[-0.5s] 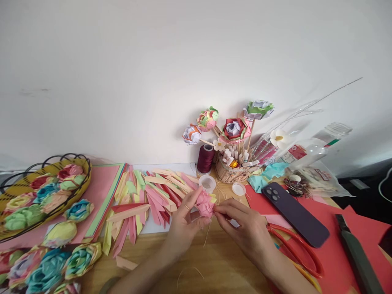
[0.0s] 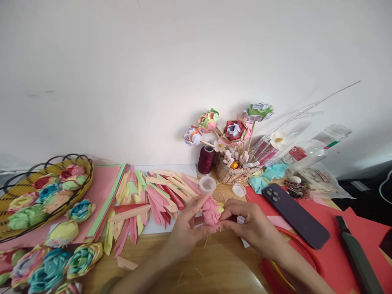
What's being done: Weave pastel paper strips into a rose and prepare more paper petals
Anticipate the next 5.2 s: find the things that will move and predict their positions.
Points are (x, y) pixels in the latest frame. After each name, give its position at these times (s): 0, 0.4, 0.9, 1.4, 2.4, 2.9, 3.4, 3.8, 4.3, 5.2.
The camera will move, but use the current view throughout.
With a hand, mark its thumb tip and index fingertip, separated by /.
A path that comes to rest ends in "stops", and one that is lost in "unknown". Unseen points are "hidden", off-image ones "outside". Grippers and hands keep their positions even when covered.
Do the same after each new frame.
left hand: (214, 228)/(209, 193) (213, 226)/(208, 192) (217, 232)/(213, 195) (217, 232)/(213, 195) (215, 226)/(210, 191) (215, 228)/(211, 193) (215, 227)/(210, 193) (215, 228)/(210, 194) (212, 223)/(210, 193) (205, 210)/(207, 192)
right hand: (215, 220)/(219, 228) (220, 221)/(213, 229) (219, 225)/(218, 233) (216, 226)/(219, 234) (219, 221)/(217, 229) (218, 223)/(217, 229) (217, 222)/(216, 227) (216, 224)/(217, 229) (215, 221)/(218, 229) (213, 216)/(209, 223)

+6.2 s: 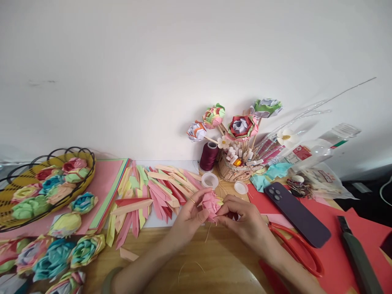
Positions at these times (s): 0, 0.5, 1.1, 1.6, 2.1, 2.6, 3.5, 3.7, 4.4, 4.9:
left hand: (210, 208)/(211, 190) (204, 201)/(206, 187) (207, 204)/(210, 191) (202, 200)/(207, 185) (207, 208)/(206, 184) (213, 218)/(208, 187) stops
right hand: (212, 215)/(217, 222) (215, 209)/(210, 216) (211, 214)/(215, 221) (228, 207)/(220, 204) (222, 211)/(217, 209) (221, 209)/(219, 213) (218, 211)/(218, 212) (219, 211)/(215, 214) (223, 214)/(217, 223) (222, 210)/(219, 219)

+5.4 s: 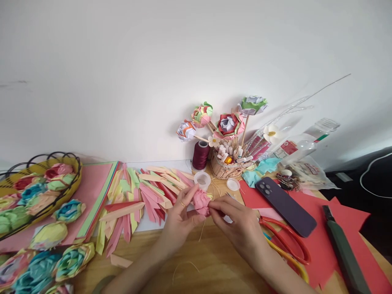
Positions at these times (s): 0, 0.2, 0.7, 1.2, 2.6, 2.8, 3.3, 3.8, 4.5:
smartphone in purple case: (285, 207) (285, 207) (285, 207) (285, 207) (285, 207) (285, 207) (285, 207) (279, 198) (304, 208)
left hand: (204, 214)/(198, 184) (204, 215)/(199, 184) (205, 219)/(201, 186) (206, 220)/(202, 187) (208, 222)/(203, 188) (208, 220)/(203, 186) (205, 216)/(201, 184) (196, 208)/(194, 182) (200, 213)/(198, 186)
right hand: (213, 208)/(205, 209) (212, 208)/(206, 213) (212, 211)/(208, 219) (212, 210)/(209, 219) (208, 214)/(212, 222) (210, 211)/(210, 221) (209, 209)/(208, 212) (263, 196)/(267, 181) (315, 196)/(291, 189)

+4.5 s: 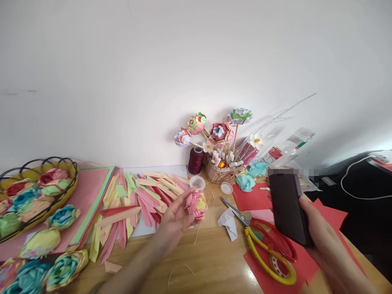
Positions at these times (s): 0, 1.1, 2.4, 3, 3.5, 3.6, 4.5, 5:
smartphone in purple case: (289, 207) hidden (268, 201) (266, 197) (270, 204) stops
left hand: (195, 214)/(193, 189) (196, 212)/(194, 190) (196, 214)/(194, 190) (196, 214)/(195, 191) (196, 215)/(195, 190) (197, 217)/(196, 190) (191, 206)/(192, 189) (192, 207)/(192, 189)

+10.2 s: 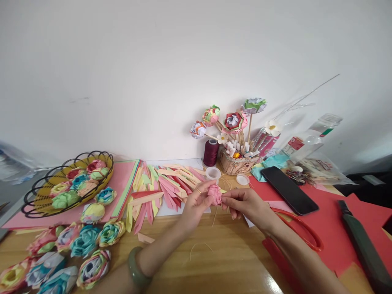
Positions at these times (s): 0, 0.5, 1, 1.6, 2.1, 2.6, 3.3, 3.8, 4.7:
left hand: (215, 195)/(216, 182) (216, 196)/(216, 182) (213, 194)/(214, 180) (212, 192)/(212, 180) (211, 193)/(212, 179) (211, 192)/(211, 178) (215, 195)/(214, 181) (215, 195)/(214, 181) (210, 191)/(208, 175)
right hand: (219, 198)/(221, 208) (217, 199)/(220, 207) (221, 197)/(220, 204) (223, 197)/(219, 199) (219, 194)/(217, 201) (220, 194)/(218, 203) (217, 198)/(218, 204) (216, 198)/(218, 204) (220, 191)/(221, 193)

